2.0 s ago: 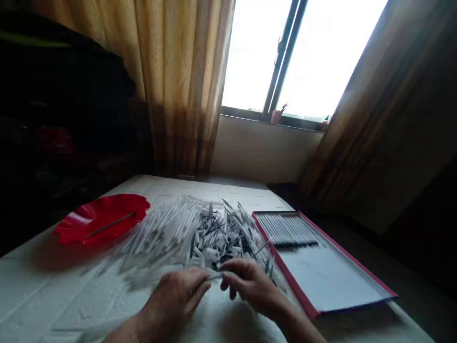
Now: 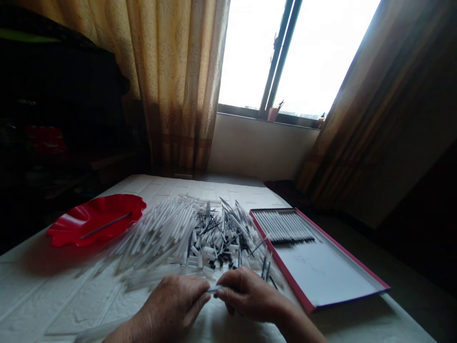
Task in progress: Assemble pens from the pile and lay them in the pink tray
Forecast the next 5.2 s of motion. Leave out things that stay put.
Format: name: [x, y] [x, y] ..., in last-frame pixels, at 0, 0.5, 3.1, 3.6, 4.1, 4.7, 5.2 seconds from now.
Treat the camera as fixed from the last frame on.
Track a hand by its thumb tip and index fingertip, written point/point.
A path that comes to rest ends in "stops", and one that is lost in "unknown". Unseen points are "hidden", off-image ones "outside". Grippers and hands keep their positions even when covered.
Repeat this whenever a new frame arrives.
white pen with black tip: [213, 290] [224, 262] [305, 225] stops
translucent white pen barrel: hidden hidden [239, 219] [239, 226] [245, 219] [218, 272] [202, 264]
left hand: [205, 294]/[203, 307] [205, 277]/[206, 287] unknown
right hand: [216, 295]/[222, 310] [237, 255]/[234, 256] [243, 222]/[243, 226] [247, 232]/[249, 237] [257, 224]/[254, 229] [229, 266]/[228, 272] [236, 244]/[229, 244]

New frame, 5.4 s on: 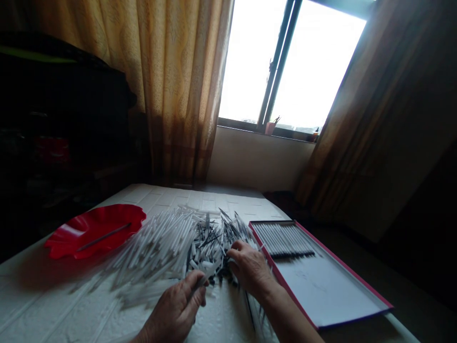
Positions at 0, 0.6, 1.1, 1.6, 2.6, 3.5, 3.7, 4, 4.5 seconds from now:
translucent white pen barrel: [201, 281] [203, 280] [204, 280] [204, 282] [209, 279] [210, 277] stops
thin black ink refill: [223, 263] [231, 251] [232, 254] [214, 270] hidden hidden hidden hidden hidden
right hand: [234, 262]/[229, 262] [238, 250]/[239, 253] [243, 241]/[244, 245] [220, 272]/[217, 263] [226, 262]/[224, 261] [226, 259]/[224, 264] [226, 260]/[225, 265] [225, 268]/[224, 264] [227, 259]/[223, 256]

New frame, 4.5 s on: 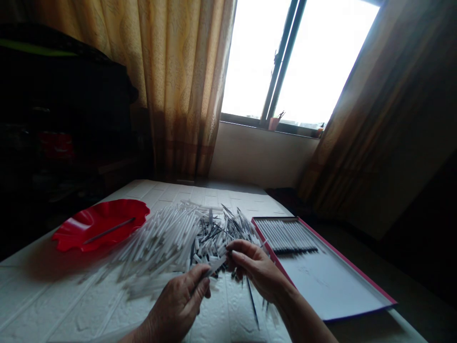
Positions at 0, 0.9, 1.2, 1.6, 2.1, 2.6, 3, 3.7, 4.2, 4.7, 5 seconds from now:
right hand: [231, 253]/[226, 250] [226, 262]/[223, 262] [227, 262]/[230, 277] [225, 258]/[228, 277] [224, 261]/[234, 284] [226, 265]/[227, 266] [223, 258]/[236, 281] [226, 260]/[232, 279] [227, 261]/[234, 281] [226, 262]/[232, 280] [226, 265]/[229, 280]

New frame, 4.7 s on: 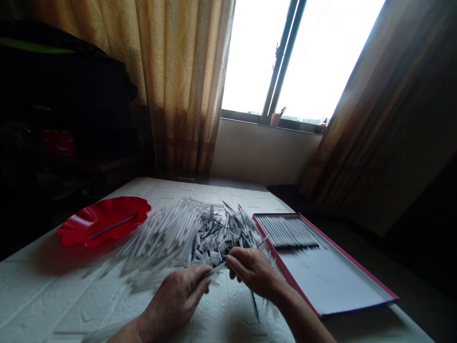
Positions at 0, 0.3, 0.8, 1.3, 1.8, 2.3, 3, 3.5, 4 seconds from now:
translucent white pen barrel: [215, 270] [214, 271] [216, 256] [197, 283] [198, 260] [202, 263] [207, 271] [210, 272] [226, 314]
left hand: [209, 281]/[213, 286] [209, 282]/[216, 278] [204, 256]/[201, 253] [194, 244]/[198, 255] [205, 255]/[204, 267] [207, 264]/[209, 276] [206, 275]/[214, 277] [207, 278]/[215, 280] [216, 316]/[212, 325]
right hand: [227, 257]/[233, 275] [227, 260]/[229, 274] [239, 258]/[240, 265] [214, 302]/[210, 312] [218, 281]/[213, 277] [226, 273]/[214, 264] [218, 263]/[221, 259] [217, 269]/[221, 264] [236, 314]/[240, 335]

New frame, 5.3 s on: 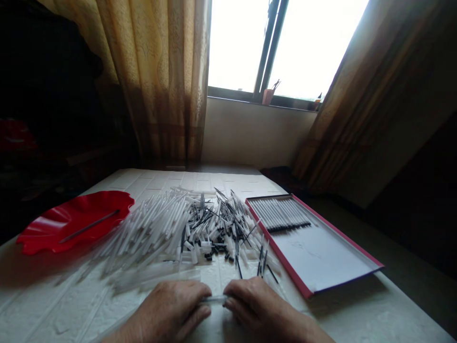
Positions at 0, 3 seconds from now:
translucent white pen barrel: [215, 300] [290, 210]
right hand: [228, 304]/[231, 315] [284, 208]/[285, 206]

